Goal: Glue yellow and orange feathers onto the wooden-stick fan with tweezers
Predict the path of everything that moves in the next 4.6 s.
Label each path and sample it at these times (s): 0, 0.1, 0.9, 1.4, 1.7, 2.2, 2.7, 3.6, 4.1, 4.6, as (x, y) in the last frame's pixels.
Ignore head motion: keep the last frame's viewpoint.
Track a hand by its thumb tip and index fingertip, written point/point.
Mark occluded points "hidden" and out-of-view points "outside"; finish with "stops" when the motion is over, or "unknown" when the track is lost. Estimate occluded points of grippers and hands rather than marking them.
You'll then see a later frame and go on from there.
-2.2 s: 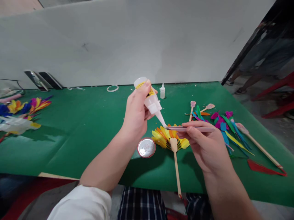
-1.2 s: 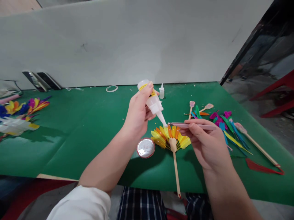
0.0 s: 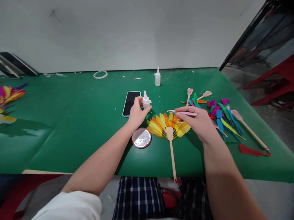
pink tweezers: (183, 112) (181, 114) (174, 118) (170, 120) (168, 121) (168, 121) (168, 121) (173, 116) (174, 112) (157, 126)
left hand: (151, 107)/(145, 100) (151, 108)/(145, 100) (146, 106)/(138, 87) (148, 113)/(158, 114) (152, 118)/(158, 120) (151, 119)/(158, 122) (151, 118)/(158, 122) (146, 112)/(149, 117) (135, 97)/(133, 93) (141, 97)/(142, 90)
right hand: (177, 113)/(175, 111) (176, 114)/(173, 112) (174, 119)/(168, 117) (171, 121)/(166, 120) (170, 122)/(165, 121) (170, 122)/(165, 121) (170, 122)/(165, 121) (174, 116)/(169, 115) (176, 111)/(172, 110) (152, 127)/(147, 125)

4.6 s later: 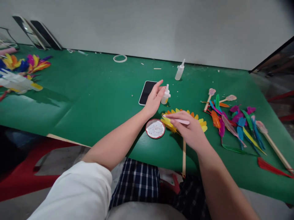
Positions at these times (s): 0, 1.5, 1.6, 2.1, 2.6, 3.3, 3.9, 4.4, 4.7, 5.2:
glue bottle with yellow label: (165, 96) (165, 96) (165, 96) (165, 96) (165, 96) (165, 96) (165, 96) (165, 96) (165, 96) (170, 89)
pink tweezers: (177, 120) (169, 124) (169, 124) (179, 117) (177, 117) (165, 124) (165, 124) (166, 123) (173, 121) (230, 107)
left hand: (164, 87)/(164, 81) (159, 83)/(166, 84) (159, 83)/(166, 84) (158, 83)/(166, 84) (161, 85)/(167, 84) (169, 96)/(167, 85) (170, 97)/(167, 85) (170, 98)/(167, 84) (168, 102)/(164, 86) (176, 95)/(172, 86)
right hand: (172, 119)/(166, 117) (163, 124)/(159, 121) (163, 124)/(159, 121) (174, 118)/(174, 113) (172, 118)/(171, 114) (161, 124)/(157, 122) (161, 124)/(156, 123) (163, 123)/(159, 121) (169, 121)/(166, 120) (231, 108)/(226, 104)

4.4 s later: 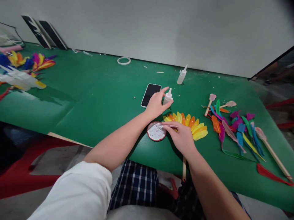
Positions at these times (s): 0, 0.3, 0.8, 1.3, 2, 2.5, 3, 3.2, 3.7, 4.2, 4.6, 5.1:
glue bottle with yellow label: (168, 98) (167, 99) (173, 93) (221, 43) (198, 68) (204, 65) (202, 68) (197, 74) (192, 86) (197, 88) (204, 62) (204, 60)
pink tweezers: (168, 126) (175, 124) (232, 113) (258, 111) (241, 117) (244, 118) (252, 117) (251, 116) (249, 116) (254, 115) (250, 118) (253, 120)
left hand: (172, 102)/(169, 88) (170, 106)/(167, 89) (178, 99)/(175, 90) (219, 29)/(201, 44) (205, 12)/(196, 66) (210, 4)/(199, 66) (223, 45)/(191, 77) (216, 73)/(185, 84) (203, 94)/(179, 92) (216, 82)/(192, 94) outside/(198, 66) outside/(205, 59)
right hand: (165, 126)/(161, 124) (171, 124)/(168, 123) (232, 114)/(228, 110) (260, 113)/(254, 108) (241, 117)/(240, 111) (243, 119)/(242, 113) (250, 117)/(249, 112) (245, 117)/(248, 112) (245, 116)/(246, 111) (252, 115)/(249, 110) (248, 117)/(249, 113) (249, 121)/(251, 115)

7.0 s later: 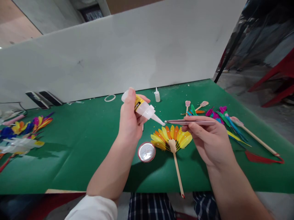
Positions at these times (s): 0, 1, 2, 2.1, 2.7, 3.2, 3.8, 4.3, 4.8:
glue bottle with yellow label: (142, 107) (154, 101) (152, 117) stops
pink tweezers: (190, 122) (209, 112) (180, 126) (179, 126) (177, 129) (174, 131) stops
left hand: (126, 85)/(148, 103) (149, 98)/(154, 101) (155, 121)/(151, 116) (155, 121)/(150, 115) (151, 127)/(156, 124) (156, 131)/(162, 132) (156, 132)/(164, 133) stops
right hand: (187, 124)/(187, 119) (205, 112)/(204, 107) (176, 125)/(173, 125) (176, 126)/(173, 125) (175, 130)/(171, 128) (172, 132)/(168, 132) stops

